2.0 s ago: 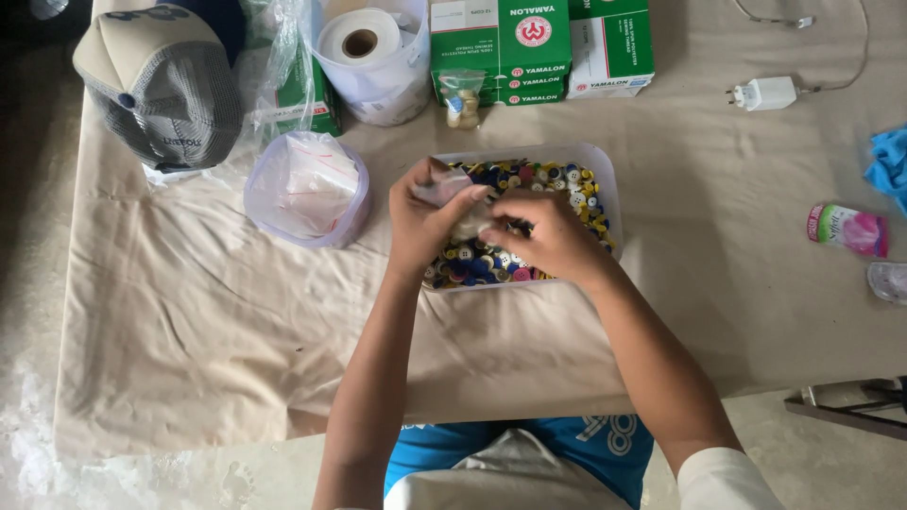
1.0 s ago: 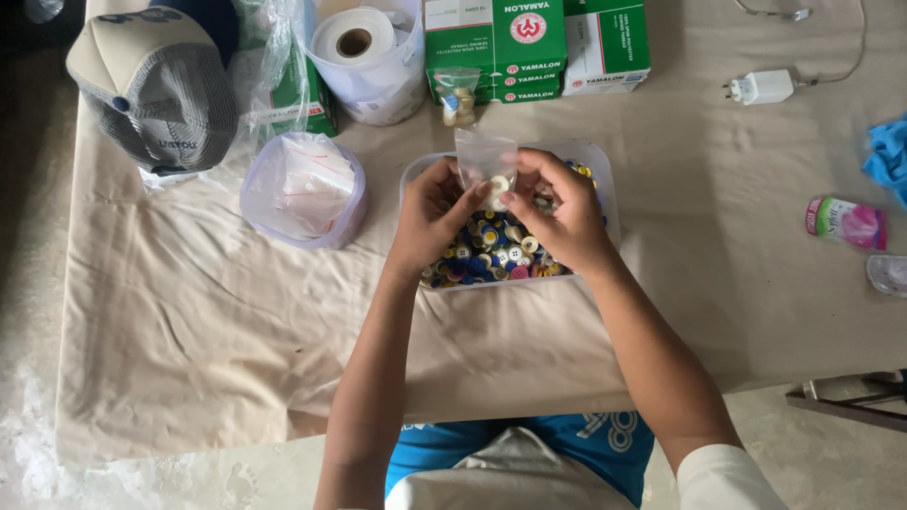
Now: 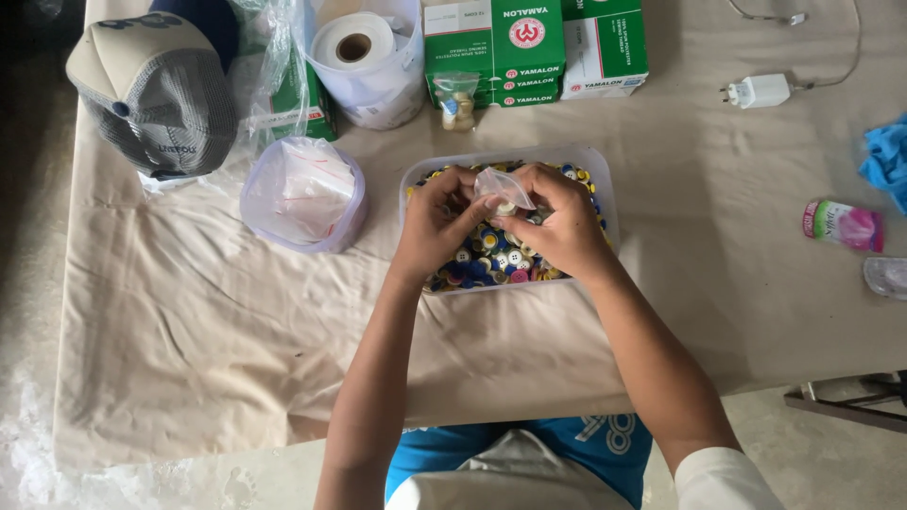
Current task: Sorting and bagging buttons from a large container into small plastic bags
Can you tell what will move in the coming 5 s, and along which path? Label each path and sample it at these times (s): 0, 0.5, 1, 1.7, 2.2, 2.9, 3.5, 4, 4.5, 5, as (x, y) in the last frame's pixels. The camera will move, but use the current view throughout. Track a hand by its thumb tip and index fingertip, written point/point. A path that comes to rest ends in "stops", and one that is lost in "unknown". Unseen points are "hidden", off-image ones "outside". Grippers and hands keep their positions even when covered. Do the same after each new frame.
left hand: (501, 201)/(491, 193) (502, 203)/(485, 194) (474, 175)/(468, 178) (366, 161)/(390, 166) (359, 165)/(384, 167) (385, 162)/(414, 138) (387, 163)/(420, 126) (398, 164)/(431, 126) (402, 165)/(436, 128) (407, 167)/(437, 127)
right hand: (497, 213)/(509, 203) (506, 198)/(499, 185) (512, 185)/(511, 168) (509, 221)/(490, 201) (463, 244)/(460, 236) (503, 196)/(495, 187) (486, 261)/(482, 215) (515, 185)/(499, 176) (511, 199)/(516, 179) (513, 194)/(500, 189)

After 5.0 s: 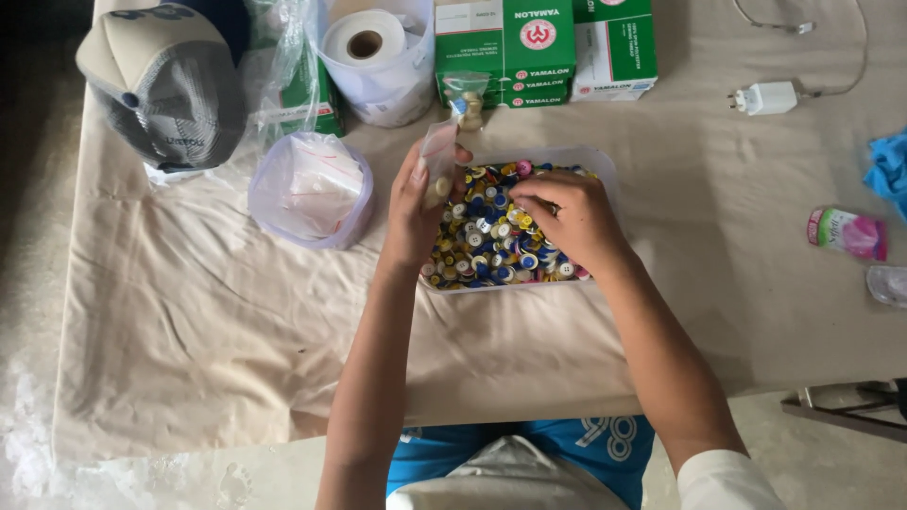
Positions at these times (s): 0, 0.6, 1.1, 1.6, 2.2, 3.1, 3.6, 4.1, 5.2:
left hand: (418, 165)/(447, 126) (434, 169)/(462, 132) (441, 168)/(452, 135) (510, 202)/(476, 185) (531, 222)/(509, 190) (497, 187)/(477, 191) (512, 197)/(503, 195) (511, 206)/(491, 181) (514, 198)/(503, 198)
right hand: (521, 195)/(508, 189) (514, 212)/(507, 196) (523, 188)/(522, 185) (529, 176)/(542, 191) (523, 192)/(537, 195) (490, 233)/(495, 211) (509, 206)/(512, 190) (513, 209)/(516, 202) (510, 213)/(517, 201)

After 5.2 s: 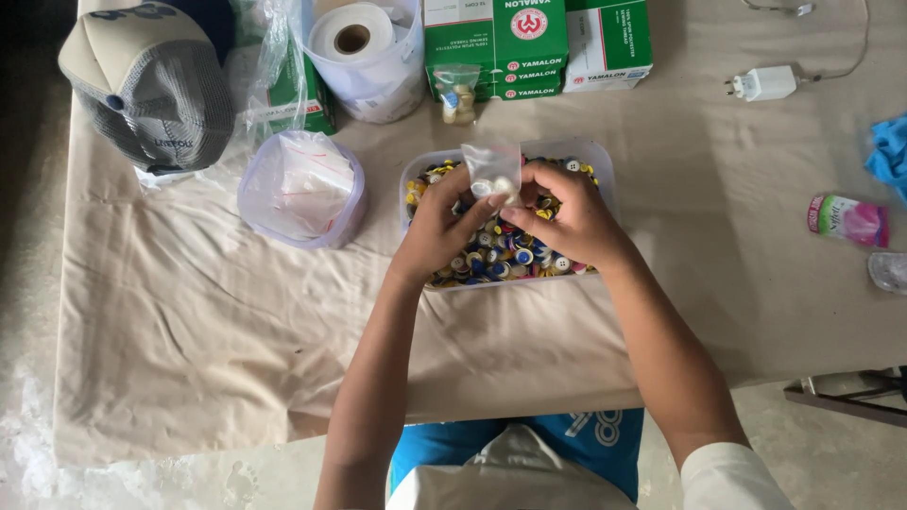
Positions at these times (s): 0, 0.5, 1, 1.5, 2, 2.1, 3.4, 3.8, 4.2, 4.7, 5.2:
left hand: (506, 194)/(495, 193) (498, 200)/(486, 196) (509, 209)/(494, 189) (463, 167)/(464, 169) (408, 146)/(416, 128) (408, 150)/(417, 137) (419, 151)/(428, 137) (405, 152)/(418, 116) (412, 151)/(424, 115) (440, 158)/(441, 119) (486, 181)/(460, 131)
right hand: (503, 209)/(510, 197) (506, 198)/(515, 200) (513, 201)/(509, 181) (488, 236)/(497, 188) (511, 188)/(499, 174) (513, 190)/(497, 181) (538, 170)/(517, 160) (543, 185)/(527, 151) (528, 190)/(507, 167) (534, 185)/(502, 173) (518, 189)/(496, 187)

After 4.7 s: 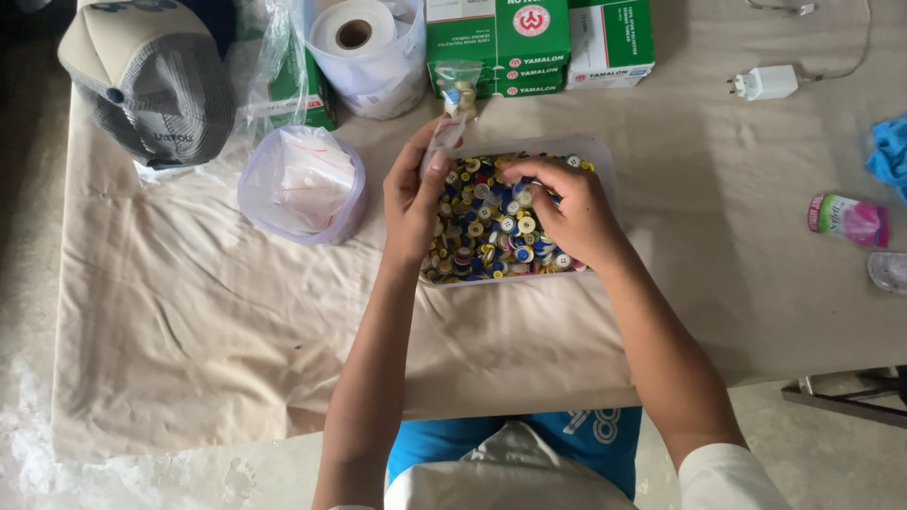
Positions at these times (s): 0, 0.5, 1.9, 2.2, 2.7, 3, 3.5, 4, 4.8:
white button: hidden hidden (511, 175) (528, 162) (511, 171) hidden hidden hidden hidden
left hand: (443, 152)/(443, 113) (488, 176)/(462, 125) (498, 187)/(479, 159) (505, 194)/(484, 161) (516, 209)/(499, 168) (518, 212)/(505, 171) (517, 209)/(507, 169) (508, 193)/(513, 168) (510, 199)/(494, 187)
right hand: (536, 181)/(504, 168) (520, 185)/(497, 182) (524, 178)/(510, 169) (542, 166)/(529, 157) (524, 171)/(505, 155) (523, 177)/(507, 137) (551, 161)/(533, 130) (522, 162)/(502, 140) (505, 197)/(505, 180)

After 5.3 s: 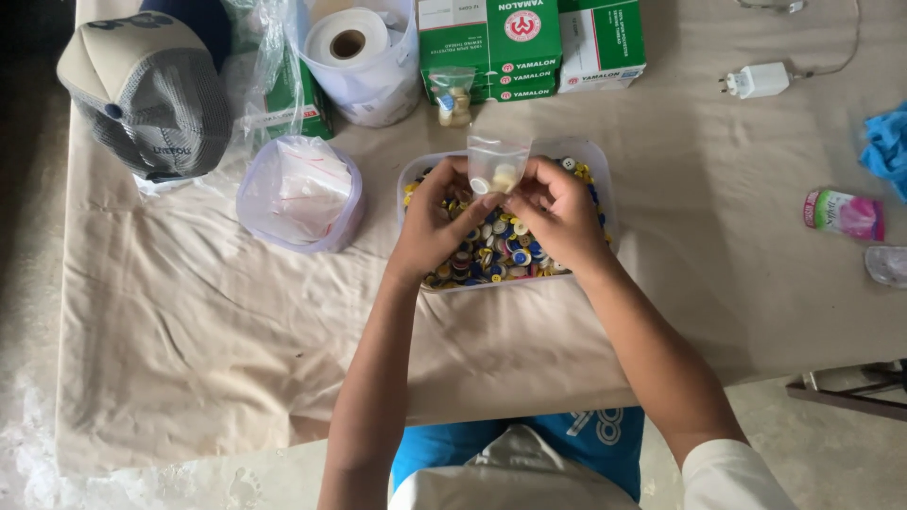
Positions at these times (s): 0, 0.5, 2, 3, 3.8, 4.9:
red button: hidden hidden hidden (561, 217) (553, 216) (534, 175)
left hand: (499, 198)/(485, 183) (496, 197)/(476, 190) (467, 169)/(458, 151) (446, 168)/(444, 141) (445, 165)/(447, 139) (431, 165)/(472, 139)
right hand: (499, 194)/(499, 182) (504, 198)/(500, 187) (517, 201)/(502, 178) (543, 176)/(529, 163) (554, 220)/(545, 207) (526, 181)/(526, 164)

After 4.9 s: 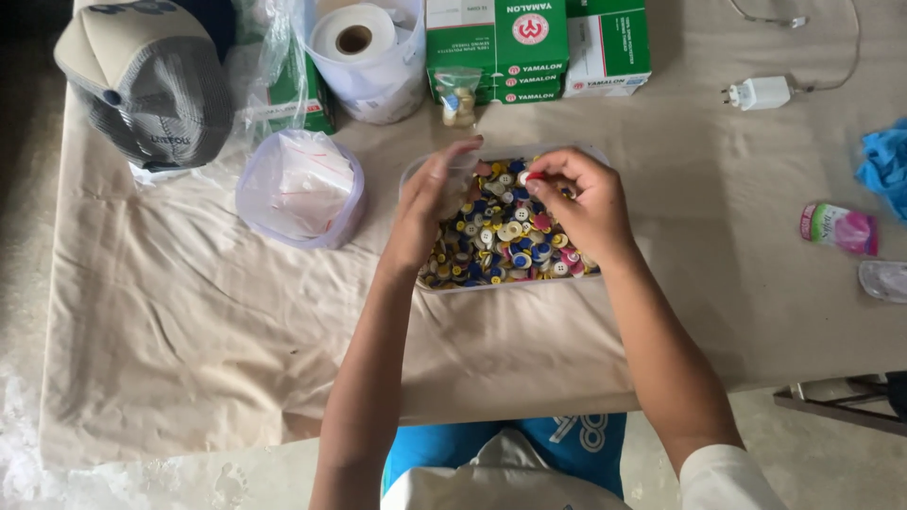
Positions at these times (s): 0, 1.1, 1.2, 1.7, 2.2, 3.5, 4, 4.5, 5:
red button: (537, 177) hidden hidden (491, 200) (489, 183) (496, 199) (498, 208) (489, 202) (498, 195)
left hand: (436, 164)/(476, 139) (503, 201)/(510, 169) (485, 187)/(500, 162) (458, 169)/(505, 164) (490, 186)/(489, 161) (510, 227)/(501, 191) (510, 214)/(489, 207) (489, 184)/(487, 191) (506, 207)/(501, 199)
right hand: (529, 183)/(530, 166) (531, 185)/(512, 167) (537, 179)/(525, 158) (510, 209)/(509, 203) (498, 220)/(502, 203) (512, 196)/(514, 199) (507, 208)/(502, 201) (504, 214)/(500, 189) (509, 203)/(518, 206)

